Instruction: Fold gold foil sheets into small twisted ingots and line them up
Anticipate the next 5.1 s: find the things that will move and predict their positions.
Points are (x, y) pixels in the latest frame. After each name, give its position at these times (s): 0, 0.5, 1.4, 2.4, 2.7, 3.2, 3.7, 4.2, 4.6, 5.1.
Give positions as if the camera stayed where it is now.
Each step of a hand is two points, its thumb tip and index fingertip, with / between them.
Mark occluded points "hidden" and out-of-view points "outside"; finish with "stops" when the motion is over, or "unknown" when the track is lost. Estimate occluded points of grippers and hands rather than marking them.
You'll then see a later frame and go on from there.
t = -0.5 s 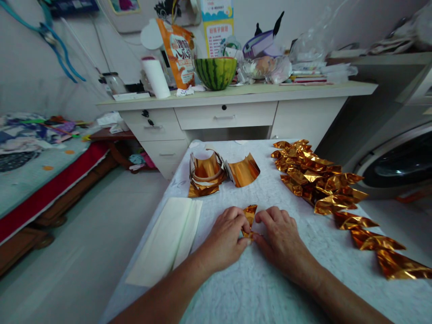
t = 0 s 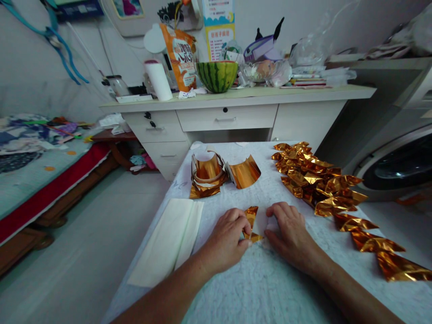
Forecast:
left hand: (245, 242)/(250, 237) (241, 238)/(248, 236) (243, 236)/(249, 236) (237, 216)/(245, 218) (237, 213)/(244, 213) (240, 221)/(246, 221) (242, 229)/(253, 228) (244, 239)/(252, 235) (252, 248)/(255, 239) (253, 250)/(255, 243)
right hand: (271, 229)/(265, 217) (266, 214)/(258, 219) (267, 222)/(268, 226) (260, 225)/(263, 229) (261, 224)/(259, 226) (263, 231)/(258, 236) (275, 250)/(259, 240) (270, 255)/(257, 239) (265, 248)/(257, 241) (266, 242)/(260, 245)

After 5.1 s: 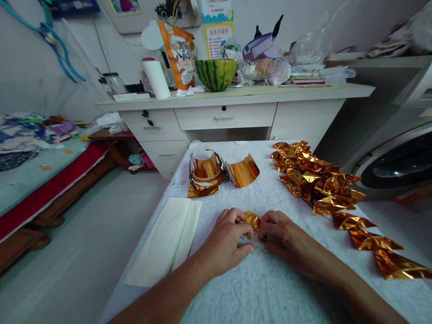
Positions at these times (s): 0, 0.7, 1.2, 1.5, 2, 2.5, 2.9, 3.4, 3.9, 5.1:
left hand: (251, 249)/(254, 242) (255, 241)/(253, 243) (248, 238)/(250, 241) (248, 237)/(250, 242) (248, 238)/(250, 242) (250, 237)/(251, 237) (247, 238)/(251, 237) (247, 240)/(252, 236) (247, 241)/(256, 237) (241, 246)/(254, 233)
right hand: (265, 241)/(259, 244) (262, 236)/(260, 236) (265, 231)/(258, 237) (266, 228)/(258, 237) (260, 234)/(257, 236) (260, 233)/(257, 236) (259, 233)/(258, 237) (256, 235)/(257, 237) (265, 236)/(256, 235) (258, 238)/(253, 239)

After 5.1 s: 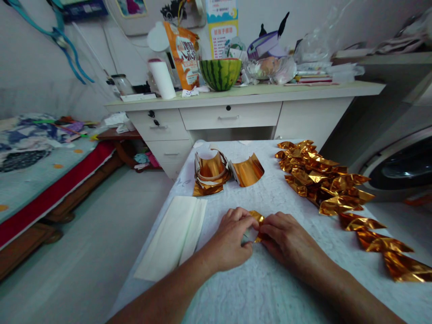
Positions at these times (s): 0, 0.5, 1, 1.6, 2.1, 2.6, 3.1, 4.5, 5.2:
left hand: (246, 244)/(259, 232) (237, 241)/(255, 224) (243, 233)/(253, 225) (256, 233)/(253, 239) (255, 235)/(259, 231) (257, 233)/(258, 239) (252, 229)/(251, 234) (245, 225)/(248, 227) (253, 221)/(251, 230)
right hand: (262, 237)/(258, 238) (262, 240)/(261, 243) (274, 227)/(271, 233) (273, 227)/(268, 233) (273, 228)/(270, 234) (270, 230)/(270, 237) (269, 225)/(270, 232) (269, 221)/(269, 222) (269, 218)/(271, 229)

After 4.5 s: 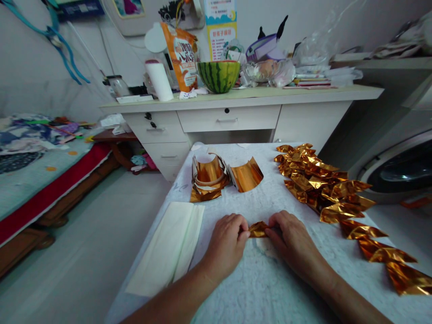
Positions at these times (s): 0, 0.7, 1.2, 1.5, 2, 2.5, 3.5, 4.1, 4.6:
left hand: (244, 232)/(247, 235) (252, 229)/(250, 239) (247, 230)/(252, 219) (249, 236)/(253, 237) (245, 235)/(253, 241) (242, 241)/(251, 240) (238, 242)/(251, 240) stops
right hand: (268, 228)/(269, 229) (269, 226)/(270, 237) (267, 228)/(267, 232) (265, 227)/(266, 234) (266, 228)/(260, 237) (249, 239)/(258, 235) (271, 231)/(270, 226) (278, 228)/(270, 226) (279, 226)/(273, 230)

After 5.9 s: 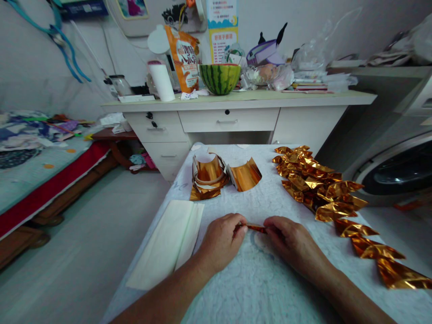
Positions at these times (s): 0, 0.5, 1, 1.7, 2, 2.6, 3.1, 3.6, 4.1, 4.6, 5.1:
small folded gold foil sheet: (255, 228) (255, 228) (255, 228) (254, 227) (253, 227) (254, 230) (255, 234) (253, 239) (261, 235) stops
left hand: (245, 229)/(249, 230) (242, 228)/(249, 230) (245, 227)/(249, 229) (243, 226)/(247, 225) (243, 226)/(248, 225) (243, 226)/(248, 228) (243, 233)/(251, 230) (243, 232)/(249, 229) (252, 234)/(252, 231) stops
right hand: (269, 229)/(263, 231) (267, 231)/(266, 237) (269, 232)/(263, 233) (265, 229)/(263, 232) (265, 229)/(262, 232) (263, 233)/(261, 237) (265, 233)/(263, 235) (267, 244)/(263, 246) (273, 237)/(270, 239) (277, 239)/(272, 240) (275, 241)/(275, 241)

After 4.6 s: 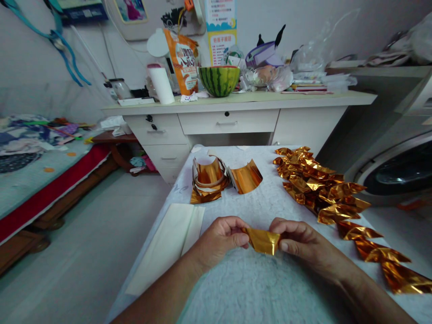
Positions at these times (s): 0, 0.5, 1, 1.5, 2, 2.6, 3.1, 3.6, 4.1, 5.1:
small folded gold foil sheet: (263, 241) (263, 243) (264, 243) (264, 244) (263, 245) (264, 247) (264, 246) (261, 234) (258, 234) (258, 233)
left hand: (253, 240)/(252, 236) (254, 241)/(251, 239) (256, 242)/(251, 239) (256, 244)/(253, 238) (259, 246)/(254, 238) (257, 243)/(252, 240) (257, 242)/(254, 240) (246, 239)/(259, 244) (249, 235)/(254, 231) (248, 231)/(255, 232)
right hand: (279, 243)/(274, 244) (278, 246)/(277, 245) (277, 245)/(274, 242) (276, 246)/(275, 244) (273, 238)/(275, 245) (277, 243)/(273, 244) (274, 239)/(273, 242) (270, 230)/(271, 235) (265, 232)/(267, 238) (267, 234)/(267, 236)

